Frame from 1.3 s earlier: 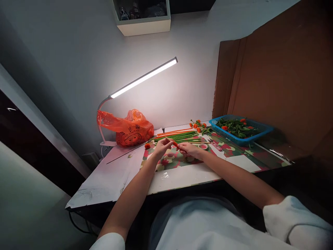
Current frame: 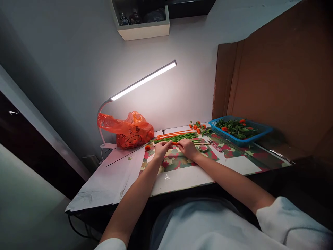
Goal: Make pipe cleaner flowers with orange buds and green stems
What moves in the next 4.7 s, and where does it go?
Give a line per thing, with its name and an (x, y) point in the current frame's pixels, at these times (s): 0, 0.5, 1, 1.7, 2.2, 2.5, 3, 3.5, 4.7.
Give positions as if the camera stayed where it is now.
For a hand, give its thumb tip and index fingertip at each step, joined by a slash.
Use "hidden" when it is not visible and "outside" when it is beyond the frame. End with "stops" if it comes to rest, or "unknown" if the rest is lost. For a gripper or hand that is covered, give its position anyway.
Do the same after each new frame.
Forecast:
left hand: (173, 140)/(171, 144) (175, 143)/(177, 141) (177, 143)/(176, 143) (177, 142)/(176, 143) (176, 141)/(179, 142) (178, 143)/(181, 143) stops

